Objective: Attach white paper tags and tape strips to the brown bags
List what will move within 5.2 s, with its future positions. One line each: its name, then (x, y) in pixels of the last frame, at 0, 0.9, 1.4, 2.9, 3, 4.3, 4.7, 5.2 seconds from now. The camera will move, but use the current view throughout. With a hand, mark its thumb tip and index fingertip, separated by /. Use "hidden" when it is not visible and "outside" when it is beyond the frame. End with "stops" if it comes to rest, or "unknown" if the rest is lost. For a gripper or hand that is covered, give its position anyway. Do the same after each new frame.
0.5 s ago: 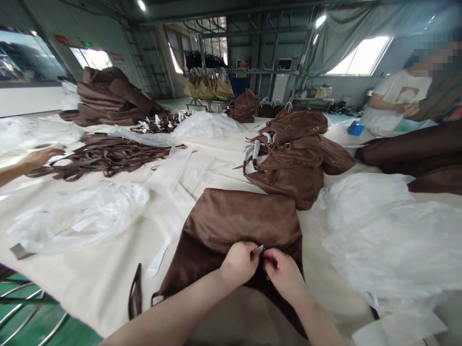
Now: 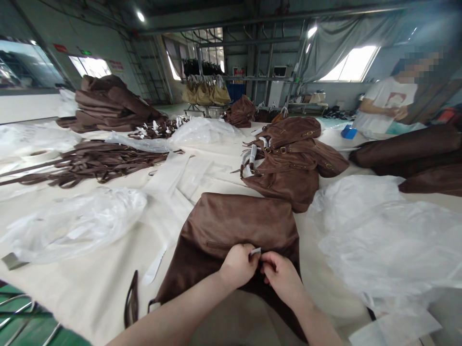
brown leather shoulder bag: (238, 240) (238, 243) (238, 243) (236, 242) (237, 242) (237, 230) (236, 231) (234, 243)
left hand: (259, 255)/(258, 265) (255, 258)/(257, 268) (258, 264)/(260, 266) (260, 267)/(265, 261) (261, 270)/(265, 265) (260, 264)/(257, 267) (262, 263)/(259, 266) (256, 263)/(257, 268)
right hand: (268, 266)/(258, 262) (264, 267)/(260, 274) (266, 257)/(262, 267) (265, 257)/(265, 269) (265, 255)/(265, 270) outside outside unknown

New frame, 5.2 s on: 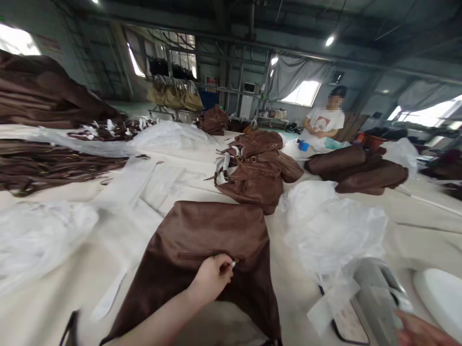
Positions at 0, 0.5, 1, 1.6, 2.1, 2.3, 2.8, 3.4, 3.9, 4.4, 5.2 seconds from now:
small white paper tag: (232, 264) (233, 265) (232, 269) (235, 269) (233, 270) (234, 272) (237, 274) (227, 271) (235, 265) (239, 261) hidden
left hand: (231, 268)/(233, 273) (223, 270)/(230, 258) (226, 267)/(232, 272) (229, 272)/(236, 278) (228, 273)/(230, 268) (233, 270)/(225, 288) (233, 283)/(240, 287) (219, 255)/(225, 254) (232, 260)/(228, 259) (234, 259)/(234, 259) (237, 258)/(238, 251)

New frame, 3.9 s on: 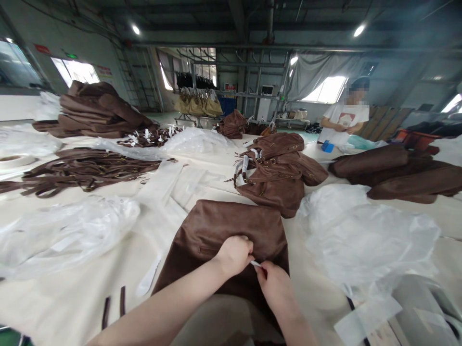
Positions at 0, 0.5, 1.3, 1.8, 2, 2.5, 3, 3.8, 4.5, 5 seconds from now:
brown leather shoulder bag: (231, 250) (231, 248) (232, 249) (234, 250) (235, 245) (239, 248) (236, 250) (241, 234) stops
small white paper tag: (255, 263) (259, 259) hidden hidden hidden hidden hidden (265, 244) stops
long white paper strip: (368, 318) (368, 318) (368, 318) (368, 318) hidden hidden hidden (370, 299) (283, 273) (143, 279)
left hand: (252, 258)/(249, 256) (254, 256)/(254, 256) (257, 256)/(258, 250) (239, 277)/(238, 226) (240, 277)/(237, 228) (240, 276)/(237, 228) (239, 275)/(239, 229) (251, 238)/(247, 213) (276, 322)/(279, 275) (149, 279)/(154, 301)
right hand: (260, 267)/(260, 273) (267, 265)/(263, 266) (266, 270)/(263, 275) (256, 271)/(253, 261) (255, 263)/(250, 267) (254, 262)/(249, 269) (255, 266)/(254, 267) (343, 315)/(341, 319) (286, 307)/(279, 305) (205, 317)/(196, 314)

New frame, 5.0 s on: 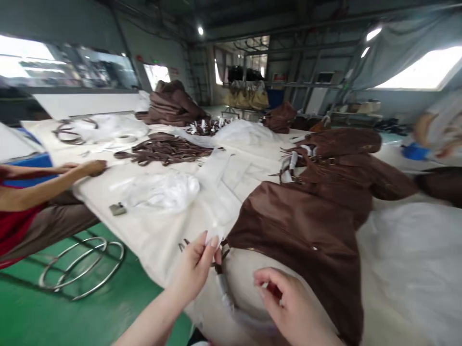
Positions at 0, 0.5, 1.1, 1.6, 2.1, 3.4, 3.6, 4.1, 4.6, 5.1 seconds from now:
brown leather shoulder bag: (307, 235) (307, 235) (303, 233) (281, 234) (283, 234) (296, 238) stops
long white paper strip: (213, 240) (199, 261) (180, 288) (177, 306) (173, 318) (180, 315) (178, 313) (176, 338) (184, 345) (218, 297)

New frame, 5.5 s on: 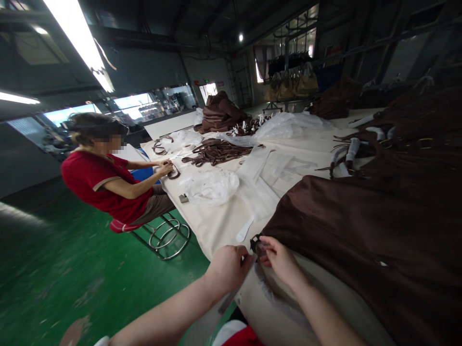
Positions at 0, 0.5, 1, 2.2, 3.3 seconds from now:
long white paper strip: (224, 303) (215, 299) (228, 279) (236, 268) (262, 241)
left hand: (249, 255)/(245, 266) (247, 256)/(243, 267) (256, 246)/(254, 255) (262, 240)/(257, 250) (262, 255)/(265, 252)
right hand: (265, 252)/(259, 240) (269, 249)/(262, 239) (268, 246)/(261, 240) (271, 247)/(264, 244) (265, 242)/(267, 253)

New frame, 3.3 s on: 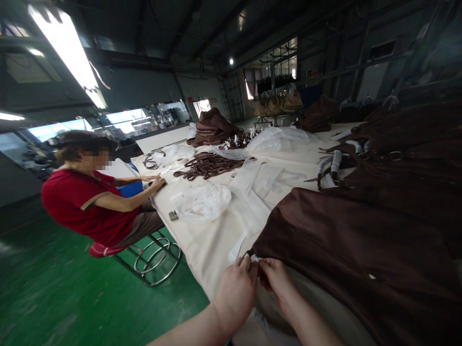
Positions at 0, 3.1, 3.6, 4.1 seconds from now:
long white paper strip: (254, 259) hidden hidden (220, 306)

